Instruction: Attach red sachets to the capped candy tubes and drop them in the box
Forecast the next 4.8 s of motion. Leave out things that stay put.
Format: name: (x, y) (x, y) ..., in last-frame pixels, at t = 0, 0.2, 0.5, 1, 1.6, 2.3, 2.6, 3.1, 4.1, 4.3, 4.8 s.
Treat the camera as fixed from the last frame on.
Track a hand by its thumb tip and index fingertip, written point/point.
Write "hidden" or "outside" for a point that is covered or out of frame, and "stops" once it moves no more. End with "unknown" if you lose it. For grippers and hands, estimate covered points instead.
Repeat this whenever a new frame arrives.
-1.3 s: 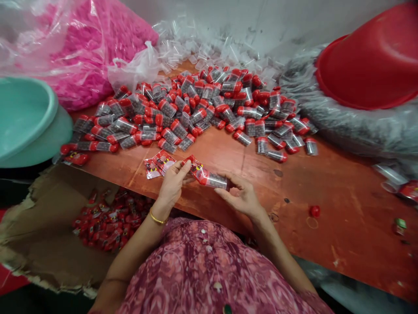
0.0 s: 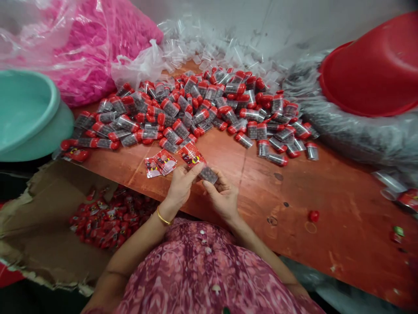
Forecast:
red-capped candy tube: (206, 173) (205, 173) (205, 173) (203, 173) (193, 174) hidden hidden hidden hidden hidden hidden
red printed sachet: (193, 157) (192, 157) (194, 161) (194, 163) (186, 168) hidden hidden hidden hidden hidden hidden
red-capped candy tube: (244, 140) (244, 140) (244, 140) (244, 140) (244, 140) (243, 137) (223, 157) (218, 170) stops
left hand: (204, 163)/(203, 166) (206, 166)/(208, 169) (207, 168)/(210, 171) (208, 169)/(207, 169) (204, 176)/(202, 174) unknown
right hand: (203, 181)/(204, 172) (202, 183)/(204, 169) (203, 181)/(205, 169) (199, 183)/(202, 168) (200, 184)/(195, 179) (237, 139)/(242, 133) (219, 161)/(222, 150) (199, 175)/(198, 166) (179, 160)/(179, 160) (179, 160)/(181, 159) (173, 163)/(170, 161)

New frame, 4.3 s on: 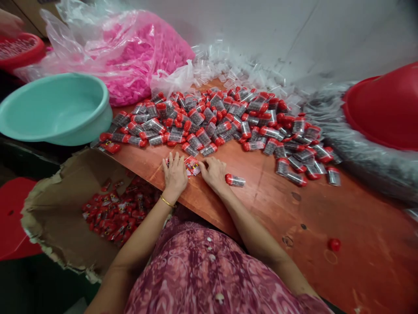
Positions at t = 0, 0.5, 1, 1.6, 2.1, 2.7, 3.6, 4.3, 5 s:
red-capped candy tube: (235, 181) (235, 181) (235, 181) (235, 181) (230, 181) (230, 182) (218, 189) (215, 181) (211, 177)
red printed sachet: (193, 167) (190, 167) (200, 159) (215, 166) (202, 170) (204, 170) (209, 172) (212, 168) (210, 164)
left hand: (184, 165)/(184, 156) (183, 164)/(184, 157) (199, 160)/(201, 161) (218, 173)/(217, 175) (208, 165)/(201, 168) (206, 163)/(203, 168) (219, 173)/(214, 175) (226, 176)/(219, 176) (225, 171)/(224, 173)
right hand: (199, 164)/(200, 163) (192, 165)/(189, 164) (203, 165)/(203, 156) (221, 169)/(217, 177) (227, 180)/(228, 174) (237, 186)/(236, 179) (231, 187)/(225, 193) (229, 180)/(220, 180) (226, 184)/(224, 178)

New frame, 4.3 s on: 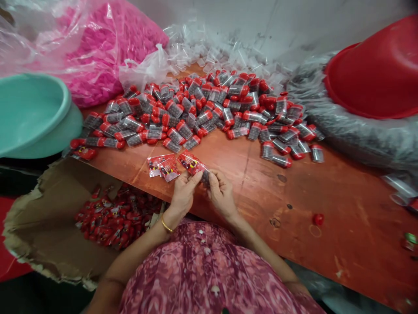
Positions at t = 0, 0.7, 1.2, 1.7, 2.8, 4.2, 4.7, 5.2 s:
red-capped candy tube: (202, 174) (198, 171) (167, 182) hidden hidden hidden hidden hidden
red printed sachet: (192, 163) (189, 159) (167, 178) hidden hidden hidden hidden hidden
red-capped candy tube: (267, 150) (267, 150) (267, 150) (233, 158) (214, 165) (212, 172) (207, 182) (206, 180)
red printed sachet: hidden hidden hidden hidden (183, 159) (182, 166) (185, 169) (186, 168)
left hand: (204, 171)/(200, 171) (202, 166)/(204, 167) (176, 186)/(174, 186) (138, 193)/(134, 182) (186, 164)/(184, 160) (183, 162)/(182, 168) (186, 165)/(186, 170) (192, 168)/(189, 174)
right hand: (209, 174)/(202, 175) (206, 178)/(206, 173) (205, 169)/(207, 166) (231, 163)/(235, 154) (188, 160)/(188, 170) (212, 178)/(212, 168) (208, 189)/(206, 176) (207, 188)/(204, 174)

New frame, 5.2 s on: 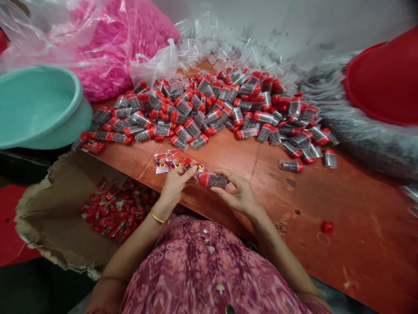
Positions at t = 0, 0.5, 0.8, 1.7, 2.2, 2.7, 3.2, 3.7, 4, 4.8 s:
red-capped candy tube: (214, 180) (209, 174) (203, 172) (189, 173) (97, 205) hidden hidden hidden hidden hidden
red printed sachet: (194, 167) (192, 165) (190, 160) (185, 168) (96, 202) hidden hidden hidden hidden hidden
red-capped candy tube: (291, 165) (291, 165) (291, 165) (291, 165) (270, 160) (221, 164) stops
red printed sachet: hidden hidden hidden hidden hidden hidden hidden (176, 156) (179, 157) (188, 150)
left hand: (201, 166)/(196, 173) (206, 171)/(203, 173) (202, 166)/(201, 169) (199, 180)/(196, 178) (114, 196)/(106, 186) (179, 158)/(178, 156) (174, 158)/(176, 152) (174, 159)/(170, 148) (174, 158)/(169, 148) (185, 152)/(181, 158)
right hand: (214, 187)/(212, 174) (207, 182)/(209, 169) (201, 180)/(202, 170) (192, 183)/(191, 172) (260, 160)/(265, 153) (212, 173)/(212, 162) (180, 161)/(180, 155) (179, 161)/(180, 156) (187, 154)/(184, 150) (196, 146)/(192, 149)

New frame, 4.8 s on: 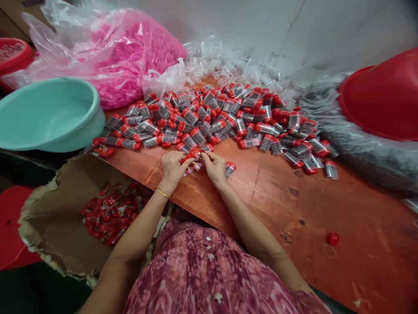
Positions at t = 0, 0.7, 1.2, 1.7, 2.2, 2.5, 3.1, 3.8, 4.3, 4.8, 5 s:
red-capped candy tube: (229, 169) (229, 169) (229, 169) (228, 169) (233, 184) (228, 190) (220, 183) (212, 175) (207, 174) hidden hidden
red printed sachet: (195, 157) (200, 156) (202, 164) (199, 165) (205, 171) (206, 176) (207, 172) (205, 167) (203, 169) hidden hidden
red-capped candy tube: (250, 142) (250, 142) (250, 142) (250, 142) (250, 142) (250, 142) (250, 142) (250, 142) (250, 142) (244, 150) (225, 169)
left hand: (192, 158)/(187, 164) (202, 158)/(201, 164) (206, 169)/(203, 170) (199, 166)/(195, 168) (203, 169)/(200, 172) (208, 175)/(204, 177) (220, 180)/(212, 176) (218, 177)/(213, 175) (215, 177)/(209, 182) unknown
right hand: (202, 153)/(198, 156) (204, 160)/(205, 163) (207, 166)/(204, 174) (223, 167)/(229, 170) (235, 184)/(233, 183) (227, 189)/(226, 189) (221, 183)/(219, 181) (219, 176)/(214, 180) (207, 183)/(214, 185) (237, 152)/(241, 143) (217, 169)/(221, 161)

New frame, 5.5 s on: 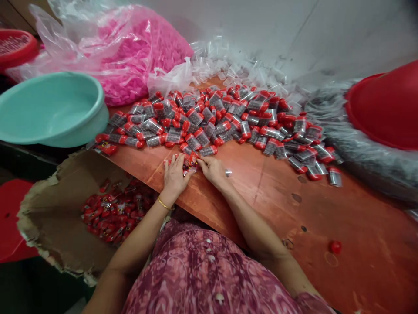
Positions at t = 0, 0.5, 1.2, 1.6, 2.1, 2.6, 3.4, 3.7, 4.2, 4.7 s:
red-capped candy tube: (225, 173) (225, 173) (221, 173) (222, 173) (226, 189) (230, 196) (226, 192) (224, 189) (217, 180) (221, 180)
red printed sachet: (191, 161) (194, 156) (194, 166) (200, 167) (211, 173) (211, 173) (210, 178) (210, 175) (207, 169) (215, 167)
left hand: (191, 169)/(186, 155) (197, 161)/(195, 164) (198, 159)/(195, 169) (203, 161)/(197, 168) (213, 166)/(207, 176) (214, 167)/(209, 173) (216, 173)/(211, 179) (222, 184)/(216, 178) (220, 181)/(215, 180) (224, 177)/(221, 178)
right hand: (197, 160)/(197, 167) (198, 161)/(197, 170) (218, 180)/(223, 164) (225, 178)/(222, 179) (229, 191)/(228, 194) (233, 197)/(231, 200) (230, 191)/(228, 195) (230, 189)/(225, 193) (221, 186)/(216, 188) (227, 183)/(220, 187)

